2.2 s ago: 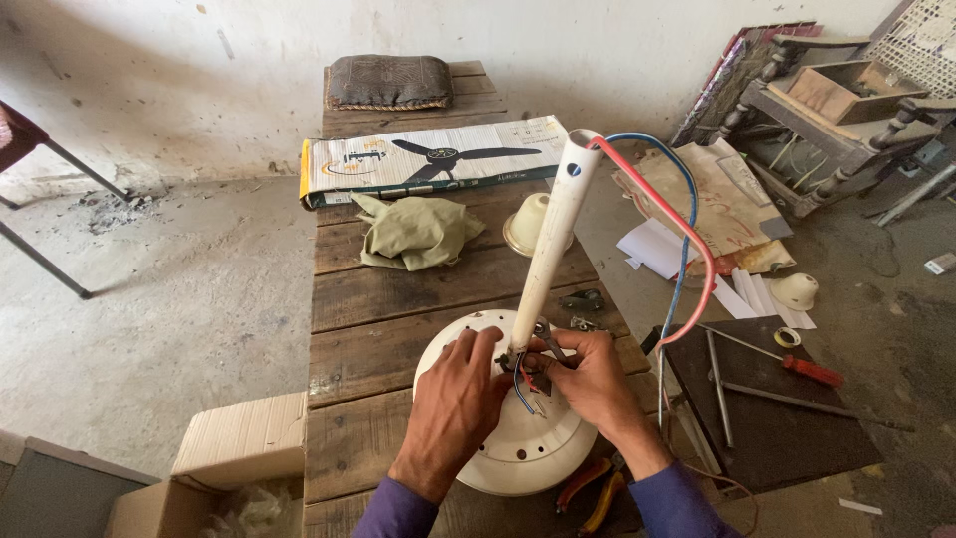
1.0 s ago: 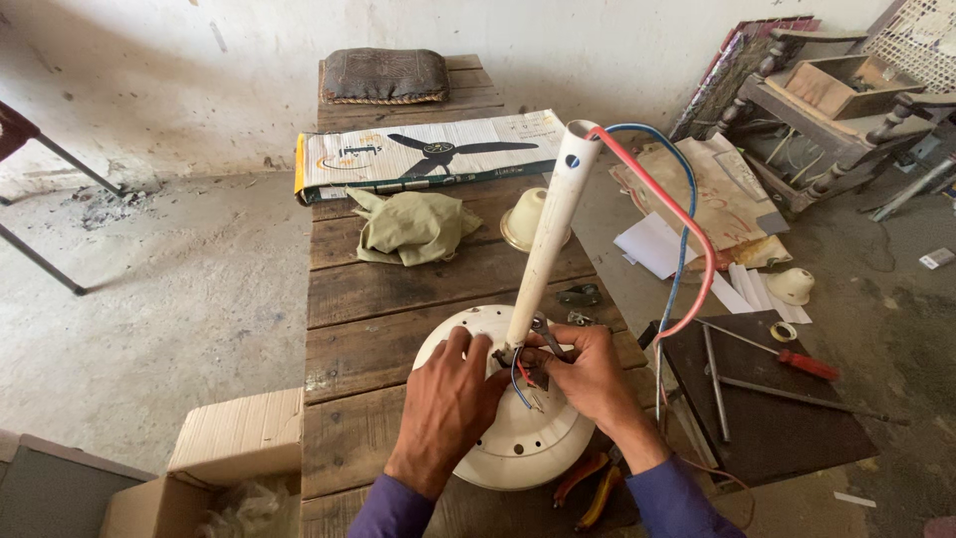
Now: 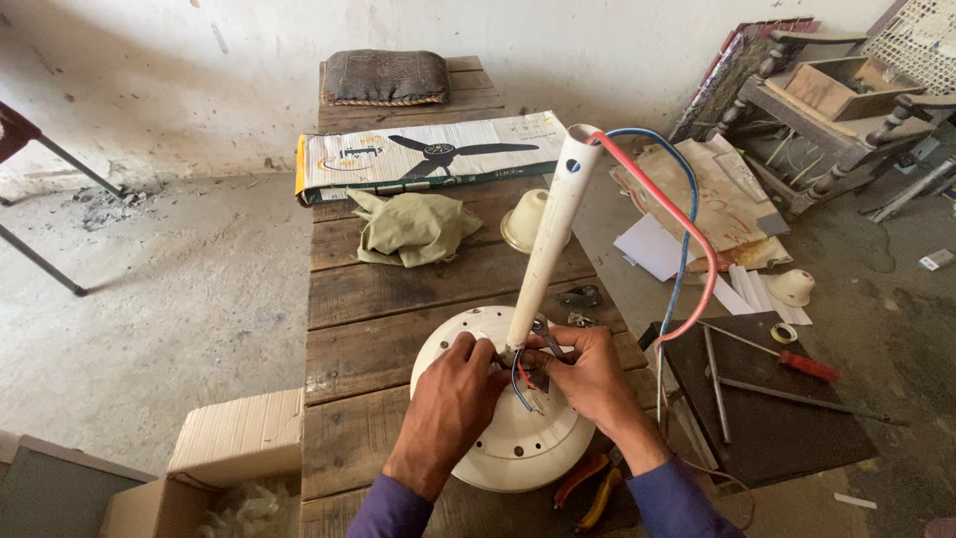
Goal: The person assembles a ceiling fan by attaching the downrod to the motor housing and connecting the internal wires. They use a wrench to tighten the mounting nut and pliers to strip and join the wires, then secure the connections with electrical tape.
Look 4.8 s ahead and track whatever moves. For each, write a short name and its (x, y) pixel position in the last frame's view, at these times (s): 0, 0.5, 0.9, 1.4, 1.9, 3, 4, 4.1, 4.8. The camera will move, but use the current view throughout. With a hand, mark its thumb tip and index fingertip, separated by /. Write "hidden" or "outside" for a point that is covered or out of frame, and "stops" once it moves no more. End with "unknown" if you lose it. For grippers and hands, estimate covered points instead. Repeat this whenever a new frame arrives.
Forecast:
white downrod with red and blue wires: (551, 235) (553, 234) (554, 236) (553, 233) (550, 231) (541, 230) (529, 248) (533, 251) (521, 255)
steel wrench: (550, 338) (551, 338) (550, 339) (546, 342) (545, 343) (548, 336) (565, 354) (566, 359) (543, 338)
left hand: (512, 378)/(489, 362) (500, 364)/(487, 364) (499, 362)/(487, 364) (497, 363)/(487, 364) (499, 359)/(486, 362) (485, 356)/(481, 358) (538, 322)/(519, 335) (542, 325)/(519, 336) (542, 329)/(535, 329)
right hand: (527, 355)/(520, 343) (525, 357)/(518, 344) (526, 354)/(519, 348) (525, 355)/(522, 336) (526, 353)/(517, 339) (528, 354)/(526, 338) (563, 333)/(556, 339) (552, 324)/(543, 342) (508, 348)/(510, 343)

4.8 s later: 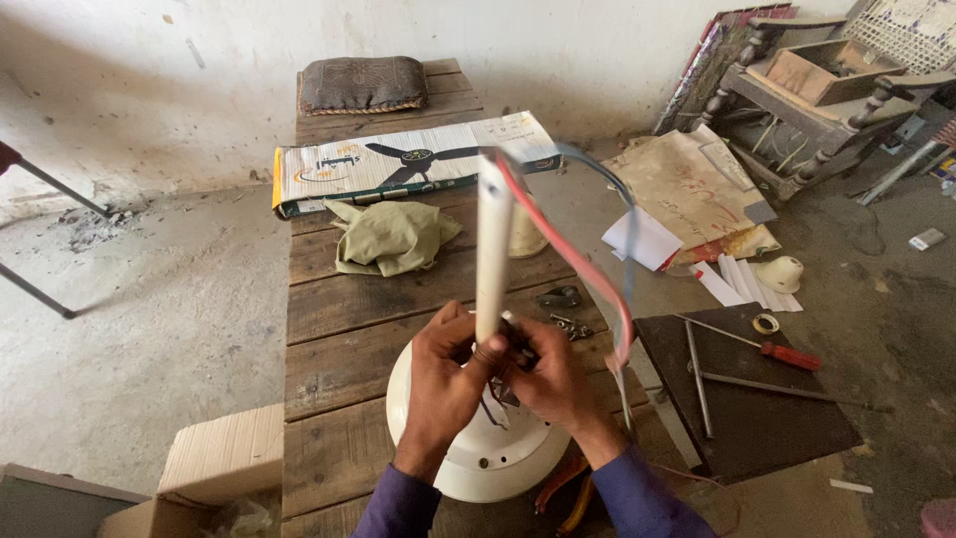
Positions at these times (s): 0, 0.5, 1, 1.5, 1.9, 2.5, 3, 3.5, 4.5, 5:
white downrod with red and blue wires: (491, 262) (530, 254) (520, 282) (645, 233) (629, 219) (640, 242) (677, 245) (701, 247) (728, 269) (681, 279)
cream cup-shaped fan canopy: (523, 230) (523, 230) (523, 230) (523, 230) (523, 230) (523, 230) (523, 230) (516, 229) (519, 441) (498, 449)
steel wrench: (518, 344) (526, 348) (517, 354) (555, 330) (578, 322) (613, 324) (636, 315) (647, 311) (661, 334) (628, 357)
left hand: (512, 336)/(507, 335) (500, 395)/(462, 313) (515, 393)/(495, 355) (519, 400)/(475, 372) (520, 395)/(481, 365) (434, 318)/(450, 312) (528, 243)/(508, 188) (533, 244)/(513, 191) (491, 438)/(473, 381) (517, 505)/(481, 373)
right hand: (483, 355)/(486, 350) (483, 344)/(495, 358) (465, 352)/(474, 356) (497, 324)/(499, 319) (537, 293)/(540, 309) (572, 289)/(577, 304) (596, 281)/(596, 292) (607, 280)/(619, 298) (611, 303)/(625, 315) (564, 364)/(561, 358)

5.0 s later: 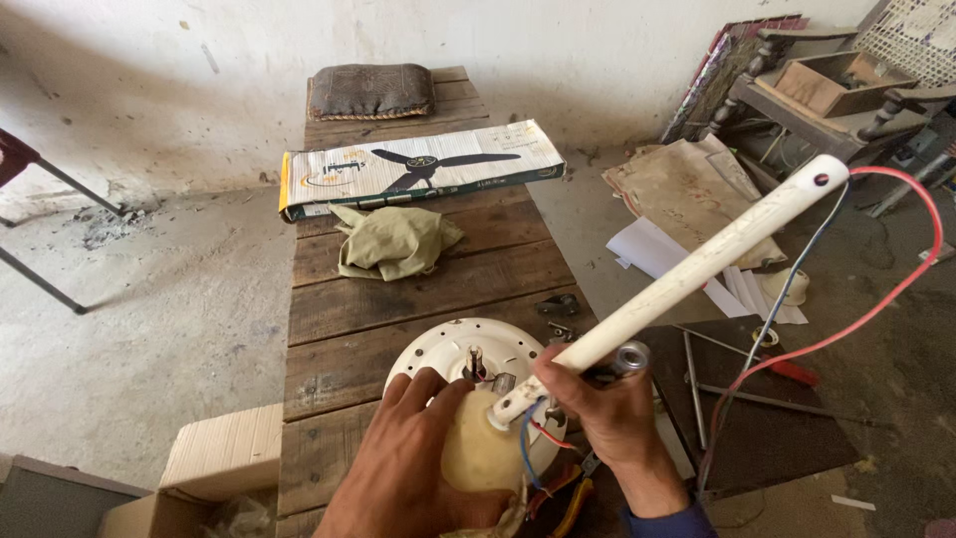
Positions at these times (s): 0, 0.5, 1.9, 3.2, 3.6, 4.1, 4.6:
white downrod with red and blue wires: (666, 291) (671, 285) (723, 368) (718, 408) (714, 412) (717, 380) (705, 363)
cream cup-shaped fan canopy: (481, 456) (478, 462) (522, 485) (505, 479) (502, 477) (485, 469) (470, 477)
steel wrench: (612, 368) (605, 375) (629, 387) (624, 406) (623, 411) (629, 405) (615, 405)
left hand: (497, 512)/(468, 380) (491, 525)/(470, 392) (530, 520)/(509, 423) (520, 518)/(499, 414) (516, 519)/(490, 415) (505, 491)/(463, 401) (480, 513)/(462, 406)
right hand: (548, 374)/(547, 367) (535, 392)/(535, 378) (554, 360)/(554, 339) (521, 375)/(531, 348) (509, 379)/(521, 353) (524, 386)/(526, 369) (520, 399)/(523, 381)

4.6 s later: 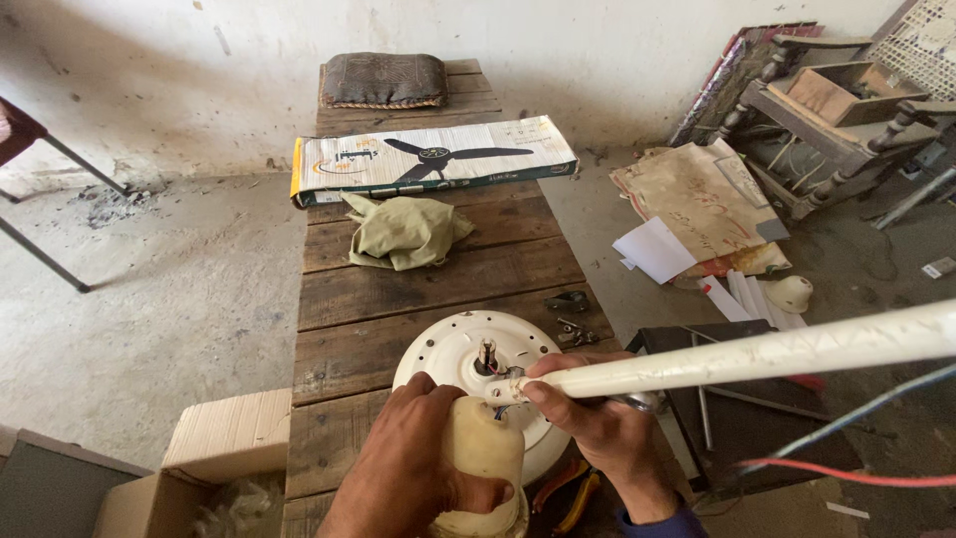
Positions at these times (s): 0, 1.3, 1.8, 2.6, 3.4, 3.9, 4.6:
white downrod with red and blue wires: (724, 360) (714, 303) (692, 288) (644, 281) (633, 301) (621, 291) (590, 351)
cream cup-shaped fan canopy: (481, 466) (478, 473) (489, 474) (488, 459) (491, 461) (525, 427) (562, 392)
steel wrench: (630, 399) (615, 383) (635, 360) (615, 356) (605, 362) (597, 354) (623, 376)
left hand: (493, 502)/(474, 396) (487, 515)/(471, 405) (493, 522)/(496, 409) (484, 505)/(479, 388) (508, 507)/(496, 394) (555, 450)/(545, 327) (590, 421)/(565, 330)
right hand: (534, 390)/(536, 373) (539, 382)/(531, 374) (553, 378)/(538, 386) (542, 362)/(541, 372) (567, 343)/(552, 363) (547, 357)/(547, 339) (582, 450)/(580, 341)

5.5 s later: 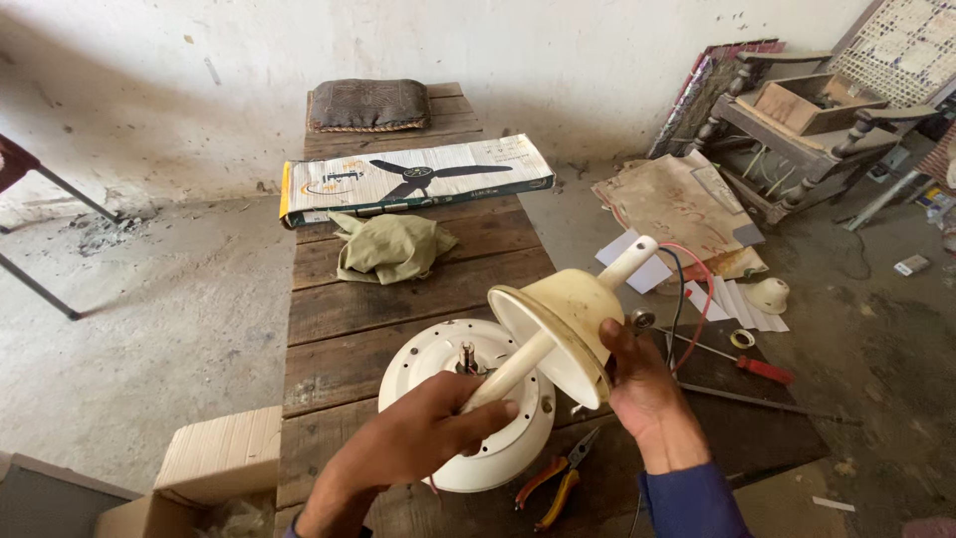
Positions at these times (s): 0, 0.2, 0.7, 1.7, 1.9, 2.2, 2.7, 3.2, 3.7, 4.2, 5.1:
white downrod with red and blue wires: (533, 353) (528, 353) (547, 339) (584, 251) (623, 221) (565, 230) (534, 228) (537, 223) (526, 219) (532, 222) (488, 251)
cream cup-shaped fan canopy: (562, 329) (561, 322) (641, 285) (703, 177) (763, 147) (695, 136) (642, 136) (655, 135) (622, 113) (645, 146) (581, 165)
steel wrench: (630, 332) (631, 329) (616, 368) (561, 310) (598, 280) (547, 284) (514, 286) (514, 286) (513, 288) (509, 301) (484, 307)
left hand: (516, 405)/(500, 437) (498, 411)/(480, 440) (485, 415)/(464, 436) (477, 388)/(468, 357) (426, 346)/(433, 333) (457, 364)/(463, 339) (469, 388)/(467, 348) (481, 361)/(448, 353) (467, 371)/(466, 374) (457, 365)/(457, 374) (464, 374)/(458, 351)
right hand: (611, 328)/(581, 314) (603, 318)/(576, 309) (698, 271)/(651, 265) (511, 292)/(509, 315) (550, 255)/(561, 291) (503, 263)/(514, 292) (474, 267)/(490, 283) (471, 265)/(486, 284) (468, 267)/(488, 285) (465, 278)/(482, 285) (442, 293)/(468, 281)

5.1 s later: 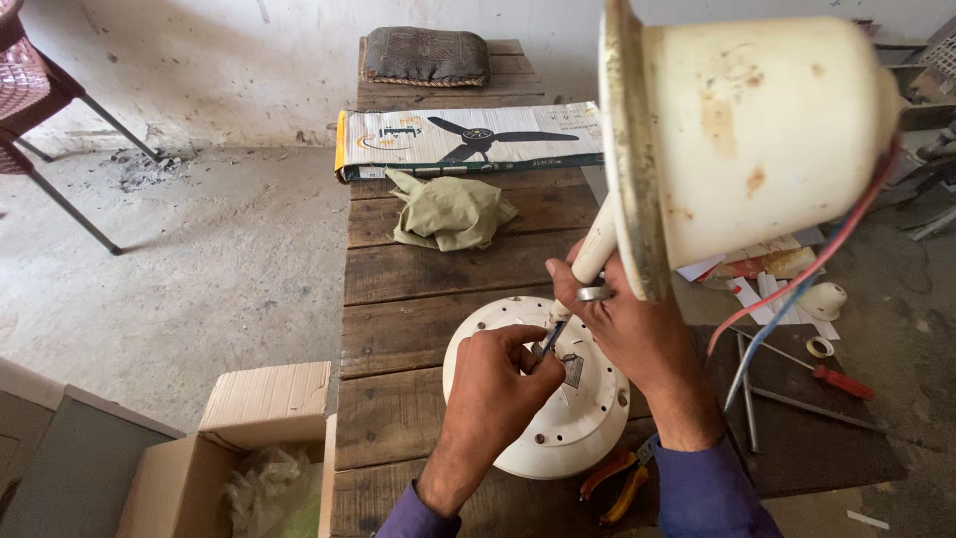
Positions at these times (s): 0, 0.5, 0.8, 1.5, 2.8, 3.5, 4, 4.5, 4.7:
white downrod with red and blue wires: (605, 232) (601, 236) (602, 234) (577, 277) (547, 326) (550, 328) (556, 323) (562, 298) (567, 301)
cream cup-shaped fan canopy: (744, 143) (723, 153) (708, 134) (672, 179) (560, 184) (595, 186) (652, 199) (668, 181) (685, 189)
steel wrench: (593, 293) (597, 295) (597, 289) (587, 310) (609, 343) (609, 346) (602, 344) (611, 347) (597, 349)
left hand: (555, 361)/(544, 335) (560, 358)/(551, 335) (559, 385)/(540, 351) (536, 354)/(533, 323) (533, 347)/(528, 333) (541, 350)/(546, 329) stops
right hand: (549, 273)/(574, 263) (548, 278)/(568, 268) (553, 279)/(568, 278) (539, 297)/(563, 296) (573, 335)/(572, 336) (567, 344)/(565, 342) (570, 331)/(560, 337) (572, 346)/(567, 340) (565, 342)/(560, 351)

